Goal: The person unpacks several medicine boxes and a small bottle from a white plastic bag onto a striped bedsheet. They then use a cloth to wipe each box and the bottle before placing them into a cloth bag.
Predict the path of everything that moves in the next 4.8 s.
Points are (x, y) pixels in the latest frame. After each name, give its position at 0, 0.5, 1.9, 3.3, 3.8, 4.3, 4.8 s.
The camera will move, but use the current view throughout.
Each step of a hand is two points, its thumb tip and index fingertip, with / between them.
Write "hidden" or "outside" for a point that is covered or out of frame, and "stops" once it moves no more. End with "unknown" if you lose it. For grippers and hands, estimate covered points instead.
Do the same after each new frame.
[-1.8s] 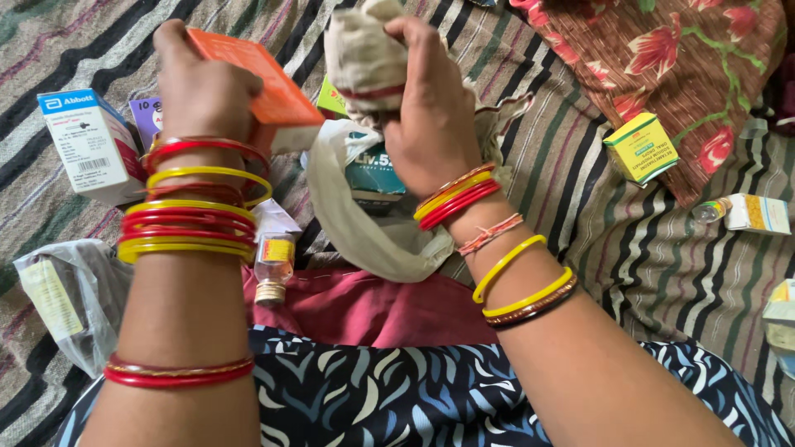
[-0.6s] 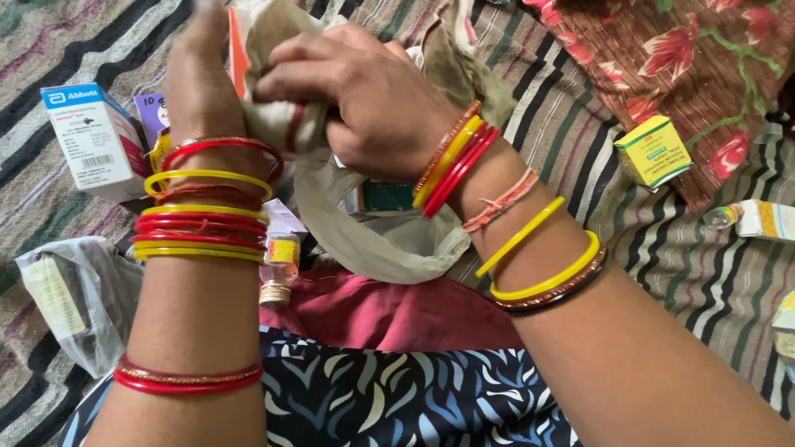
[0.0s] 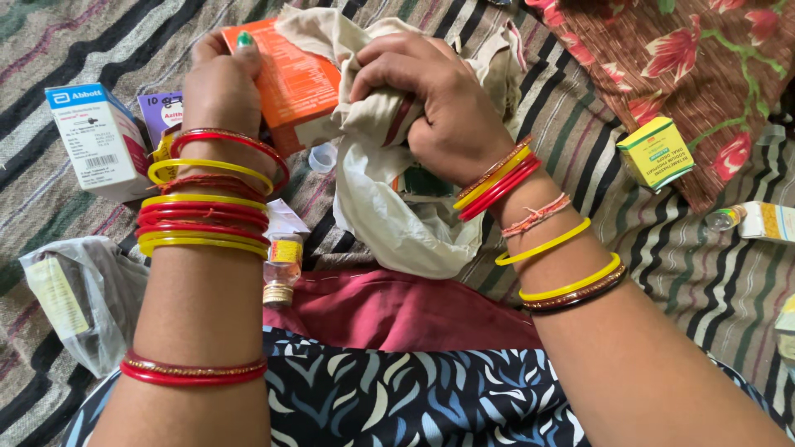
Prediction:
orange medicine box: (292, 84) (323, 99) (278, 103) (291, 90) (331, 85) (334, 97) (293, 123)
beige cloth with red stripe: (373, 93) (387, 71) (328, 87) (371, 107) (375, 18) (370, 13) (298, 41)
left hand: (245, 41)/(242, 32) (274, 41)/(327, 53) (246, 57)/(283, 26) (214, 35)/(252, 49) (271, 30)/(318, 33) (278, 56)/(309, 61) (249, 11)/outside
right hand: (419, 118)/(366, 95) (428, 96)/(369, 50) (384, 109)/(320, 38) (380, 112)/(354, 91) (399, 39)/outside (397, 42)/outside (339, 74)/(306, 5)

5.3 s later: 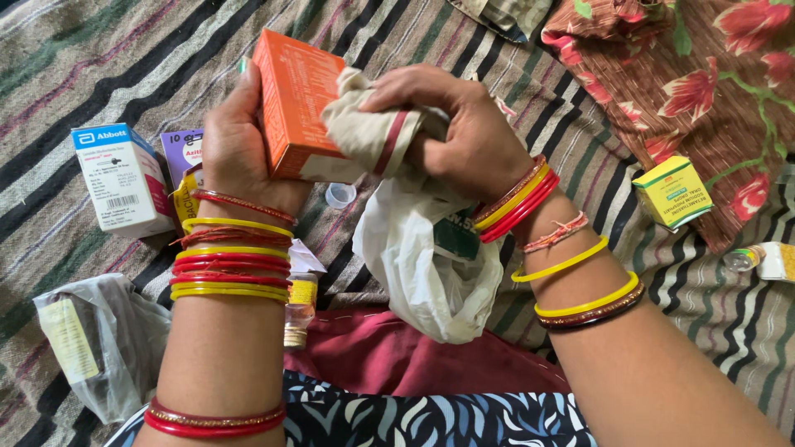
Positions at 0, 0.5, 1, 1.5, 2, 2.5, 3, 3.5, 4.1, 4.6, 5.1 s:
orange medicine box: (304, 109) (300, 126) (323, 113) (277, 103) (303, 120) (343, 126) (294, 91) (346, 124) (350, 156) (302, 112) (302, 119)
beige cloth with red stripe: (375, 128) (333, 111) (375, 49) (340, 101) (327, 117) (374, 71) (335, 146) (396, 101) (364, 96) (365, 118) (372, 132)
left hand: (245, 61)/(302, 49) (257, 63)/(310, 51) (275, 60)/(317, 53) (251, 78)/(292, 48) (263, 64)/(315, 62) (300, 73)/(349, 64) (266, 90)/(278, 62) (270, 53)/(328, 54) (287, 29)/(351, 50) (261, 63)/(278, 59) (263, 79)/(311, 71)
right hand: (407, 142)/(371, 110) (401, 136)/(333, 83) (383, 52)/(349, 12) (386, 121)/(336, 69) (367, 134)/(324, 87) (398, 95)/(361, 23) (390, 159)/(323, 133) (411, 109)/(374, 74) (396, 105)/(347, 60) (378, 126)/(341, 89) (402, 145)/(356, 106)

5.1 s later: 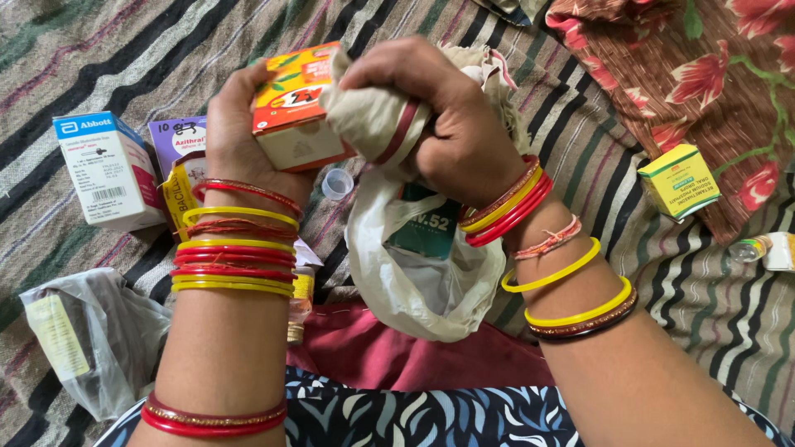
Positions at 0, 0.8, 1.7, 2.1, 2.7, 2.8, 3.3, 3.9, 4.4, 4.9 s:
orange medicine box: (301, 107) (338, 106) (374, 97) (438, 112) (467, 153) (453, 174) (410, 212) (415, 215) (400, 208) (399, 201)
beige cloth with red stripe: (373, 119) (472, 46) (519, 128) stops
white plastic bag: (422, 261) (422, 261) (422, 261) (422, 261) (411, 240) (410, 241) (402, 237) (415, 237) (410, 245) (405, 238)
left hand: (260, 65)/(309, 57) (305, 59)/(330, 65) (362, 77)/(376, 62) (427, 189)/(426, 115) (383, 193)/(380, 126) (382, 176)/(377, 126) (358, 195)/(372, 129) (387, 222)/(405, 113) (403, 231)/(405, 113) (382, 218)/(387, 117)
right hand: (404, 134)/(355, 93) (491, 61)/(490, 0) (392, 80)/(406, 39) (460, 105)/(487, 58) (485, 152)/(511, 107) (462, 164)/(489, 122) (416, 226)/(443, 188) (428, 237)/(448, 180) (399, 233)/(427, 193) (418, 233)/(432, 190)

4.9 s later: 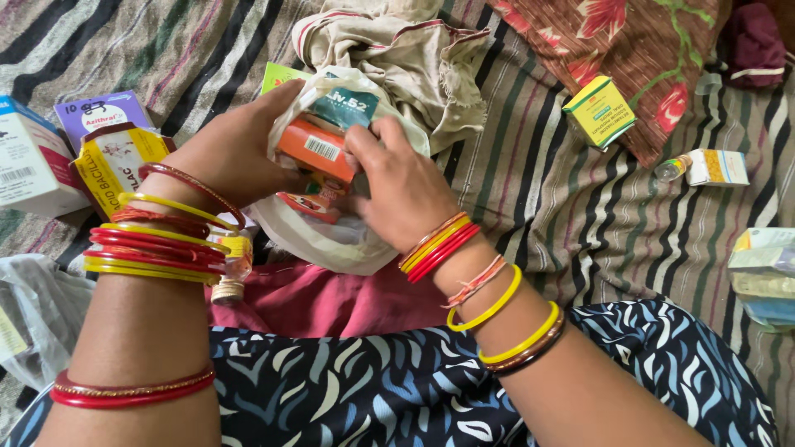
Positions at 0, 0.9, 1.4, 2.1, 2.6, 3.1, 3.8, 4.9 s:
orange medicine box: (318, 164) (274, 205) stops
beige cloth with red stripe: (395, 62) (395, 62) (395, 62) (383, 16) outside outside outside (71, 21)
white plastic bag: (338, 205) (340, 201) (328, 226) stops
white, blue and pink Abbott box: (35, 158) (35, 158) (35, 158) (35, 158) (35, 158) (35, 158) (35, 158) outside
left hand: (308, 186)/(297, 76) (330, 183)/(309, 76) (356, 154)/(337, 61) (361, 149)/(333, 63) (289, 72)/(267, 20) (212, 24)/(233, 10) (187, 61)/(167, 33) (176, 169)/(126, 99)
right hand: (345, 197)/(352, 149) (375, 85)/(392, 56) (375, 101)/(383, 91) (441, 86)/(431, 58) (361, 37)/(327, 22) (256, 89)/outside (235, 153)/(212, 56) (264, 148)/(224, 67)

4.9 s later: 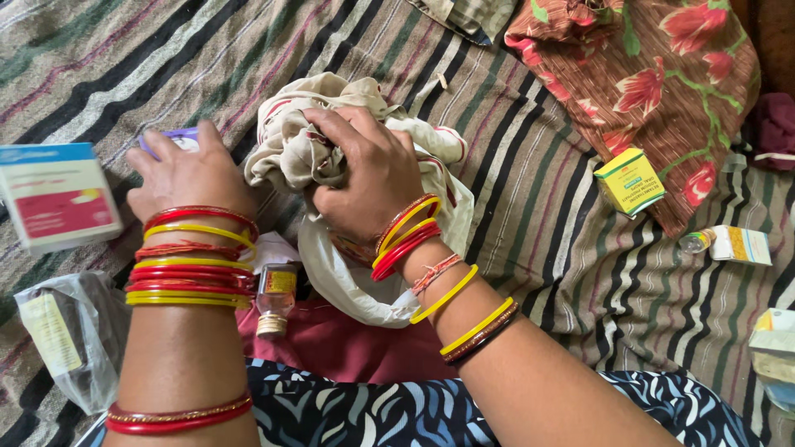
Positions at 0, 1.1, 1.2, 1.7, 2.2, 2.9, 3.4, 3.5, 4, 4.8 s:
beige cloth with red stripe: (317, 134) (321, 127) (323, 119) (313, 130) (316, 136) (326, 134) (327, 136) (328, 133) (326, 140) (334, 134)
purple and white medicine box: (174, 140) (217, 114) (231, 111) (231, 110) (232, 109) (243, 114) (275, 117) (275, 118) (276, 123) (270, 116)
left hand: (238, 193)/(205, 126) (208, 87)/(197, 68) (200, 82)/(213, 68) (277, 92)/(303, 99) (211, 65)/(226, 68) (218, 75)/(239, 77) (264, 96)/(281, 106) (268, 90)/(287, 99) (262, 94)/(252, 109) (260, 80)/(295, 82)
right hand: (329, 185)/(308, 112) (314, 178)/(328, 95) (307, 178)/(340, 85) (290, 190)/(310, 98) (301, 195)/(314, 99) (316, 196)/(310, 110) (317, 207)/(307, 125) (317, 199)/(310, 116) (314, 199)/(304, 112) (318, 201)/(318, 114)

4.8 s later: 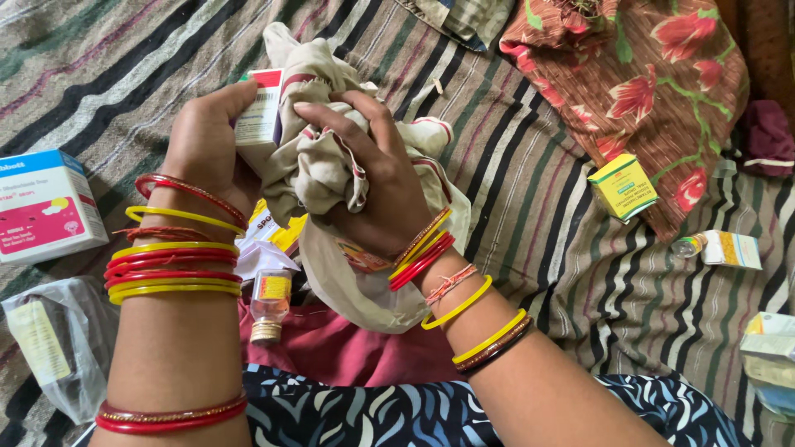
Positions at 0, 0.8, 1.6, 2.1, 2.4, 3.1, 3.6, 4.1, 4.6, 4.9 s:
beige cloth with red stripe: (323, 137) (304, 140) (315, 137) (316, 136) (315, 137) (302, 137) (294, 138) (301, 139) (309, 136) (303, 132)
purple and white medicine box: (258, 118) (246, 106) (236, 121) (254, 131) (252, 118) (244, 104) (225, 105) (236, 120) (235, 108) (244, 110)
left hand: (248, 82)/(284, 84) (239, 89)/(247, 98) (200, 107)/(210, 96) (242, 88)/(253, 111) (235, 64)/(268, 77) (232, 80)/(243, 88) (220, 75)/(226, 84) (202, 76)/(221, 70) (208, 66)/(218, 68) (229, 81)/(226, 78)
right hand: (308, 205)/(307, 116) (295, 210)/(281, 122) (312, 200)/(313, 103) (307, 206)/(309, 103) (301, 196)/(305, 99) (300, 204)/(290, 114) (297, 204)/(289, 112) (304, 201)/(301, 115) (312, 193)/(294, 108) (306, 199)/(297, 105)

